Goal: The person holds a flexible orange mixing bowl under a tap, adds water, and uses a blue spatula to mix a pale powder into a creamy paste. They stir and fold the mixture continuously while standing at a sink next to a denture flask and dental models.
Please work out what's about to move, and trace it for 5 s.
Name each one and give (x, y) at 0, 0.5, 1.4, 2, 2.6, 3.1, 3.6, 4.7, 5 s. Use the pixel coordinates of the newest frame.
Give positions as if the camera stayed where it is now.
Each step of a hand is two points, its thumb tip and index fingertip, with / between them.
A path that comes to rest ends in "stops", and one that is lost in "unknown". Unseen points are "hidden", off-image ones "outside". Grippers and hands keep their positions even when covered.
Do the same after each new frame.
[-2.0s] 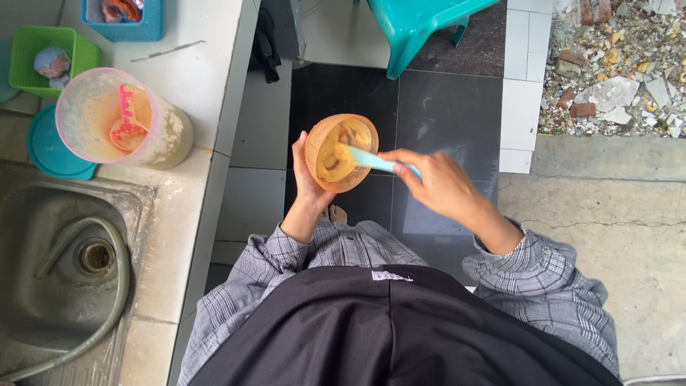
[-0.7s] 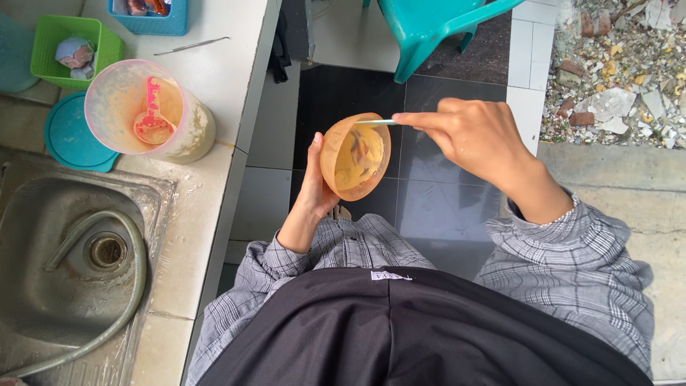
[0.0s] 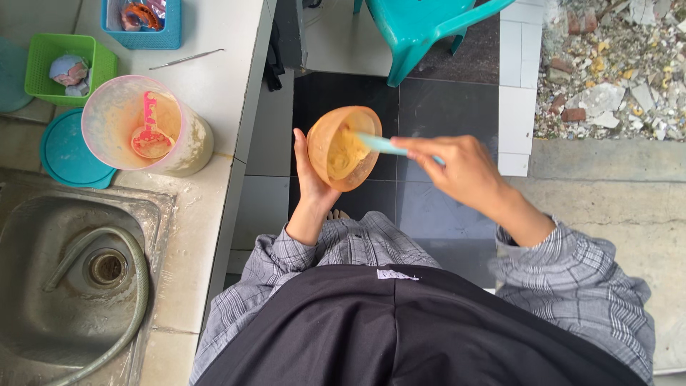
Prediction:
orange mixing bowl: (344, 148) (348, 139) (344, 132) (350, 136) (349, 129) (339, 132) (349, 135) (355, 132) (354, 137)
light blue spatula: (390, 147) (386, 151) (377, 134) (378, 127) (376, 113) (359, 143) (373, 117) (372, 135) (372, 136)
left hand: (293, 134)/(335, 121) (297, 121)/(327, 109) (303, 121)/(335, 108) (310, 124)/(344, 113) (302, 118)/(341, 107) (294, 118)/(333, 106) (303, 120)/(342, 109) (313, 112)/(358, 110) (311, 118)/(355, 112)
right hand: (408, 154)/(392, 138) (397, 158)/(386, 142) (388, 154)/(380, 136) (393, 148)/(380, 129) (405, 123)/(367, 112) (397, 144)/(361, 132) (406, 135)/(377, 118) (409, 135)/(374, 134) (408, 124)/(366, 130)

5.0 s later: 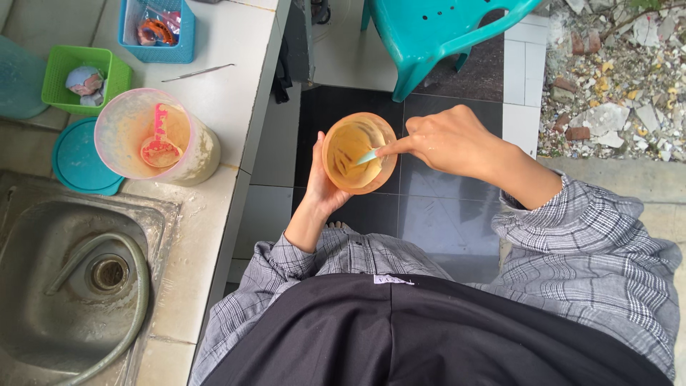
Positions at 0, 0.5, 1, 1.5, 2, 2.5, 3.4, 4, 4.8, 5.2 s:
orange mixing bowl: (359, 153) (360, 162) (323, 143) (306, 87) (277, 72) (223, 67) (180, 83) (180, 82) (187, 60) (190, 53)
light blue spatula: (376, 153) (359, 140) (356, 155) (320, 67) (292, 51) (234, 43) (178, 38) (189, 55) (162, 16) outside
left hand: (318, 133)/(361, 128) (317, 142)/(358, 139) (274, 139)/(312, 120) (260, 84)/(296, 62) (235, 82)/(265, 57) (184, 87)/(206, 53) (149, 117)/(150, 80) (149, 109)/(149, 73) (145, 88)/(160, 48) (148, 79)/(166, 46)
right hand: (412, 143)/(371, 147) (383, 136)/(354, 151) (370, 153)/(350, 142) (342, 80)/(319, 65) (310, 55)/(287, 53) (255, 37)/(230, 43) (187, 26)/(160, 31) (204, 28)/(178, 49) outside/(162, 10) outside

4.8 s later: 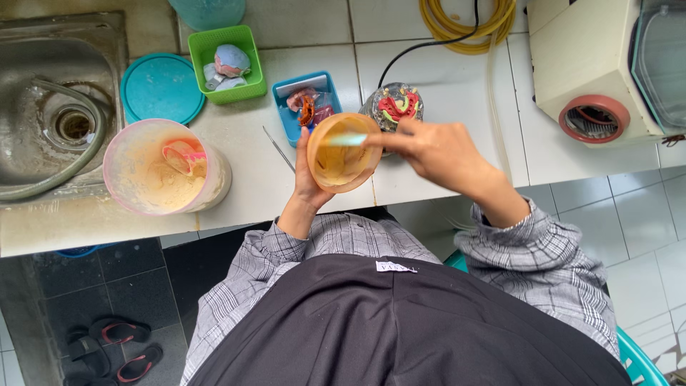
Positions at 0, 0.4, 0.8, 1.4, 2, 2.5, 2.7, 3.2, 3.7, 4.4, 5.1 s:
orange mixing bowl: (344, 152) (354, 150) (346, 147) (344, 158) (365, 162) (357, 159) (352, 156) (359, 160) (364, 157) (355, 140) (339, 161)
light blue spatula: (362, 139) (374, 127) (366, 145) (363, 190) (383, 167) (372, 150) (366, 146) (377, 135) (389, 164) (377, 174) (360, 156)
left hand: (299, 130)/(346, 123) (310, 127)/(352, 124) (303, 125)/(341, 117) (304, 142)/(334, 126) (325, 140)/(373, 137) (320, 136)/(359, 135) (314, 134)/(354, 131) (319, 135)/(353, 134) (329, 139)/(356, 131) (309, 134)/(346, 118) (295, 143)/(331, 132)
right hand: (398, 149)/(366, 140) (405, 143)/(376, 132) (399, 151)/(371, 139) (375, 197)/(363, 186) (413, 177)/(382, 162) (407, 144)/(374, 144) (403, 141)/(370, 140) (410, 149)/(380, 139) (421, 171)/(398, 155) (388, 182)/(372, 161) (384, 179)/(363, 159)

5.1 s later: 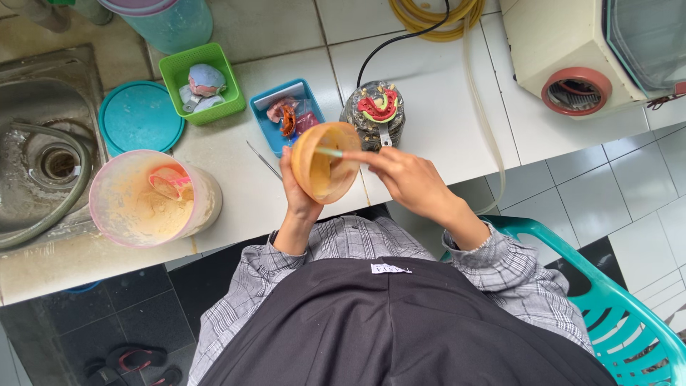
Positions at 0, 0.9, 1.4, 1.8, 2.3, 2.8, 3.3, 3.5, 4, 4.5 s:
orange mixing bowl: (326, 162) (306, 163) (309, 163) (317, 159) (338, 164) (328, 156) (332, 159) (338, 160) (347, 167) (326, 160)
light blue spatula: (343, 154) (338, 190) (342, 192) (352, 184) (365, 160) (349, 167) (355, 166) (354, 148) (367, 161) (369, 182)
left hand: (279, 149)/(315, 134) (266, 157)/(294, 136) (270, 160)/(299, 141) (274, 161)/(306, 139) (296, 153)/(332, 140) (284, 141)/(321, 125) (293, 143)/(331, 128) (297, 141)/(336, 132) (308, 147)/(349, 143) (273, 156)/(308, 125)
right hand: (370, 175)/(346, 158) (378, 144)/(372, 154) (381, 143)/(369, 154) (379, 195)/(389, 167) (385, 168)/(374, 157) (362, 176)/(350, 162) (378, 168)/(358, 160) (383, 154)/(356, 146) (386, 163)/(368, 160) (375, 184)/(366, 176)

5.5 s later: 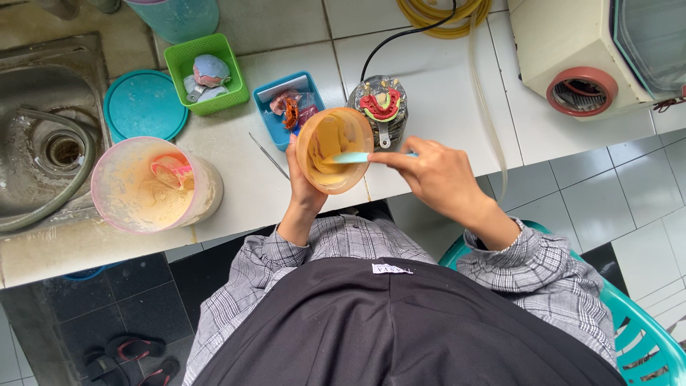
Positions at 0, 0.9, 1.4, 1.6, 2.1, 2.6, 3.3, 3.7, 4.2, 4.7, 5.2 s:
orange mixing bowl: (334, 150) (329, 153) (339, 146) (348, 146) (355, 154) (355, 158) (337, 135) (337, 146) (334, 145) stops
light blue spatula: (366, 158) (356, 187) (367, 161) (363, 128) (372, 115) (378, 117) (376, 156) (356, 142) (357, 146) (353, 159) (357, 145)
left hand: (292, 138)/(325, 124) (288, 141)/(312, 115) (296, 134)/(331, 124) (301, 138)/(344, 135) (312, 134)/(354, 144) (311, 131)/(343, 133) (289, 136)/(314, 110) (288, 134)/(324, 118) (285, 131)/(323, 116) (279, 132)/(318, 117) (284, 140)/(315, 118)
right hand: (396, 166)/(369, 152) (371, 191)/(358, 184) (397, 169)/(370, 158) (400, 137)/(370, 124) (396, 112)/(366, 113) (420, 112)/(382, 114) (390, 162)/(378, 152) (390, 155)/(367, 136) (396, 150)/(358, 142) (390, 158)/(360, 148) (391, 155)/(357, 140)

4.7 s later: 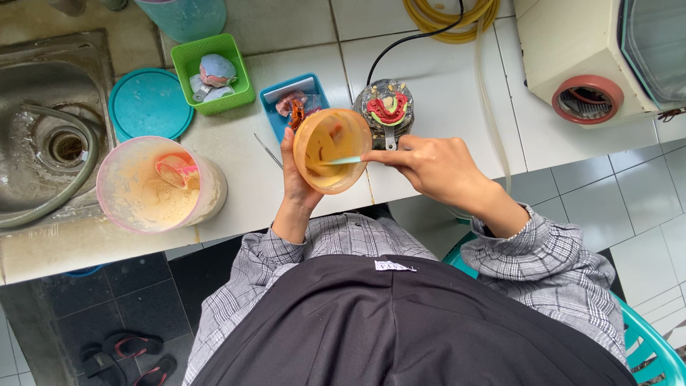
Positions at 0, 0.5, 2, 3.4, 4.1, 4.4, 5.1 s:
orange mixing bowl: (332, 151) (333, 146) (333, 150) (351, 142) (346, 144) (340, 151) (364, 171)
light blue spatula: (359, 160) (363, 147) (361, 144) (382, 156) (365, 166) (353, 162) (373, 137)
left hand: (285, 133)/(323, 118) (290, 140)/(320, 119) (282, 134)/(323, 117) (310, 137)/(344, 125) (306, 136)/(342, 124) (292, 135)/(333, 119) (329, 141)/(365, 144)
right hand: (395, 160)/(365, 150) (397, 156)/(363, 142) (392, 153)/(367, 141) (406, 167)/(387, 155) (386, 176)/(369, 161) (377, 177)/(360, 160) (399, 143)/(374, 136)

